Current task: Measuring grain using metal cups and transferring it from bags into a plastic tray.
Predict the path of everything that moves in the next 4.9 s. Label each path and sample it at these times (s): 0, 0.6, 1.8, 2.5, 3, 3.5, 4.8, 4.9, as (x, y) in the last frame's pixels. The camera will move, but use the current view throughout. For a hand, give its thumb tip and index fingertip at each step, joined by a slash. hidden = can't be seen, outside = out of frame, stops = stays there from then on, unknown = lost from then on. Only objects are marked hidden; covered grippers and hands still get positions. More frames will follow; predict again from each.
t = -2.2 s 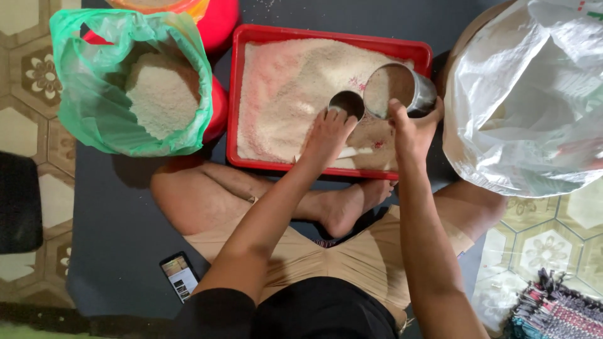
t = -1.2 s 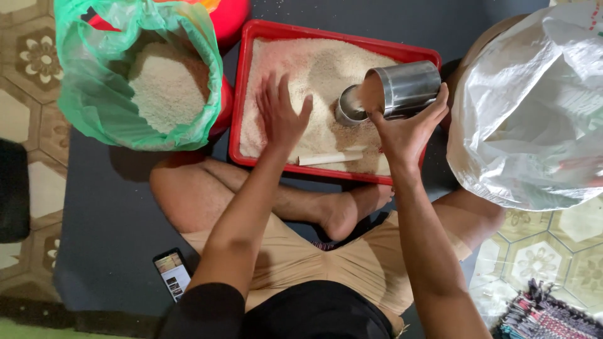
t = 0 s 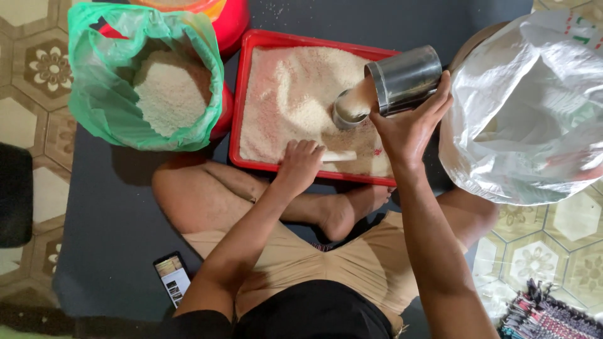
small metal cup: (350, 110) (350, 110) (350, 110) (350, 110) (350, 110) (350, 110) (178, 45) (178, 54)
large metal cup: (405, 81) (407, 81) (397, 146) (419, 145) (414, 144) (417, 139) (405, 147) (402, 150)
white leveling tube: (332, 156) (306, 131) (356, 78) (372, 128) (365, 104) (347, 161) (332, 154) (332, 154)
left hand: (320, 162)/(324, 150) (300, 133)/(302, 119) (333, 86)/(336, 70) (332, 120)/(343, 110) (333, 103)/(343, 91) (332, 158)/(335, 144) (166, 33)/(114, 25) (164, 38)/(138, 28)
right hand: (377, 108)/(444, 73) (382, 107)/(449, 69) (383, 150)/(427, 148) (400, 143)/(431, 143) (411, 144)/(428, 142) (415, 139)/(424, 141) (418, 147)/(430, 138) (418, 149)/(428, 139)

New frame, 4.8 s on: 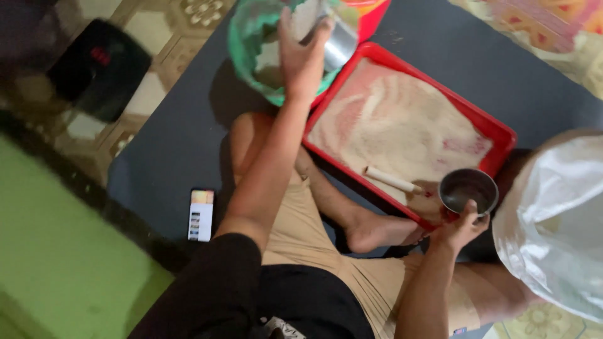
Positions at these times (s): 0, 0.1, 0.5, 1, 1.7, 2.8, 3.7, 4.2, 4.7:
small metal cup: (330, 38) (328, 43) (339, 41) (347, 34) (328, 49) (368, 154) (385, 158) stops
large metal cup: (467, 194) (466, 197) (471, 190) (483, 184) (479, 170) (453, 150) stops
left hand: (327, 26)/(288, 9) (322, 30)/(306, 17) (316, 29)/(322, 40) (288, 48)/(286, 46) (304, 48)/(287, 35) (368, 144)/(348, 136) (284, 91)/(291, 67) (357, 193)/(347, 180) (354, 237)/(369, 228)
right hand: (475, 205)/(486, 205) (474, 207)/(485, 205) (474, 198)/(489, 201) (485, 194)/(500, 195) (483, 180)/(497, 182) (416, 163)/(478, 157) unknown

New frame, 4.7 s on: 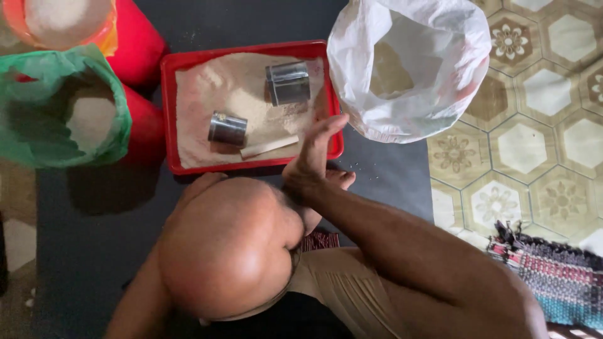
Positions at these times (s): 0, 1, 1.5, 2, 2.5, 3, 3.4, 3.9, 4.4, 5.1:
small metal cup: (227, 129) (227, 129) (226, 136) (227, 134) (230, 131) (233, 133) (238, 132) (253, 129) (251, 106) (210, 82)
large metal cup: (287, 83) (287, 83) (287, 83) (287, 83) (287, 83) (287, 83) (287, 83) (294, 81) (298, 96) (306, 69)
left hand: (231, 218)/(243, 201) (221, 105)/(210, 87) (214, 106)/(208, 100) (224, 105)/(215, 98) (222, 107)/(214, 102) (228, 111)/(220, 106) (238, 118)/(221, 106) (270, 141)/(241, 106) (260, 108)/(235, 92) (230, 89)/(196, 72)

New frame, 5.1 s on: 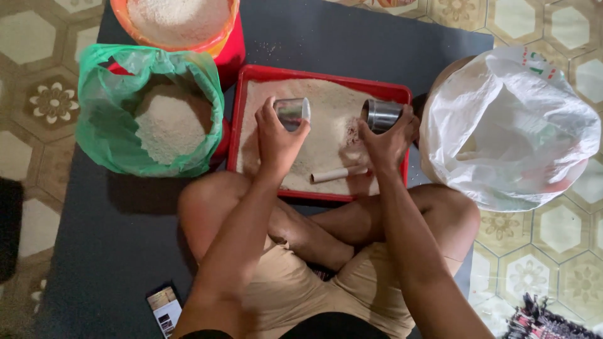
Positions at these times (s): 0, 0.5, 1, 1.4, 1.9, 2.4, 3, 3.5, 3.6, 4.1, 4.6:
small metal cup: (292, 113) (292, 125) (316, 117) (309, 113) (338, 124) (334, 129) stops
large metal cup: (383, 116) (351, 119) (356, 127) (379, 108) (391, 103) (393, 104) (388, 106) (388, 104) (388, 103) (387, 102) (385, 118)
left hand: (307, 123)/(275, 98) (303, 143)/(280, 109) (332, 139)/(292, 99) (321, 133)/(312, 115) (340, 147)/(339, 144) (283, 148)/(259, 130) (316, 155)/(329, 129) (319, 186)/(319, 180) (316, 190)/(318, 189) (320, 185)/(324, 190) (320, 187)/(317, 183)
right hand: (358, 125)/(404, 106) (332, 138)/(370, 105) (362, 123)/(374, 124) (371, 118)/(406, 116) (366, 121)/(421, 104) (360, 128)/(422, 98) (359, 133)/(417, 95) (356, 134)/(415, 94) (355, 134)/(415, 94) (353, 134)/(417, 97) (356, 146)/(419, 109)

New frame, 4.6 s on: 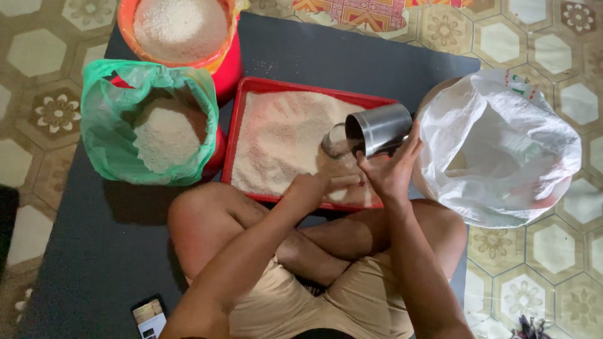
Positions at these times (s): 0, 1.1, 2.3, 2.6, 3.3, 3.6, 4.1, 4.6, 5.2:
large metal cup: (380, 129) (341, 163) (338, 162) (345, 178) (365, 159) (364, 163) (353, 172) (317, 164) (347, 149)
white leveling tube: (339, 180) hidden hidden hidden (328, 183) (322, 182) (290, 145) (279, 147) (286, 145)
brown bucket lined with white sack: (496, 149) (517, 146) (499, 172) stops
left hand: (321, 195)/(318, 190) (347, 188)/(334, 137) (346, 189)/(326, 137) (347, 205)/(340, 150) (314, 187)/(313, 178) (308, 187)/(308, 173) (282, 154)/(279, 150) (299, 161)/(297, 162) (287, 148)/(285, 138)
right hand: (355, 154)/(416, 119) (421, 154)/(451, 145) (387, 163)/(402, 153) (337, 169)/(347, 160) (348, 168)/(382, 145) (346, 170)/(382, 150) (329, 182)/(365, 159) (297, 175)/(335, 156) (335, 156)/(375, 147)

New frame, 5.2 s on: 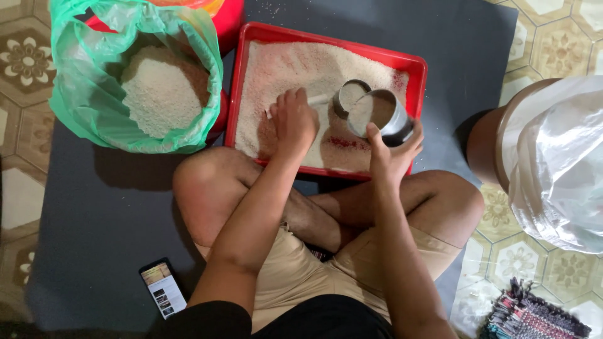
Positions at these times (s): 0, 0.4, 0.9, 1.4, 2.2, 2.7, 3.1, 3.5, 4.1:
large metal cup: (381, 118) (406, 95) (419, 87) (411, 107) (411, 107) (429, 109) (429, 106) (425, 110) (423, 110)
white leveling tube: (306, 103) (307, 106) (314, 93) (331, 83) (340, 90) (351, 92) (361, 110) (350, 78) (363, 101)
left hand: (309, 107)/(306, 95) (293, 110)/(297, 109) (308, 114)/(303, 104) (324, 106)/(319, 87) (332, 112)/(329, 91) (334, 110)/(337, 91) (340, 116)/(353, 103) (328, 103)/(332, 81) (333, 113)/(342, 95)
right hand: (367, 124)/(413, 118) (368, 115)/(423, 81) (380, 114)/(430, 80) (381, 119)/(430, 94) (388, 120)/(436, 96) (424, 116)/(468, 109) (423, 113)/(467, 107) (417, 117)/(461, 108) (413, 117)/(456, 108)

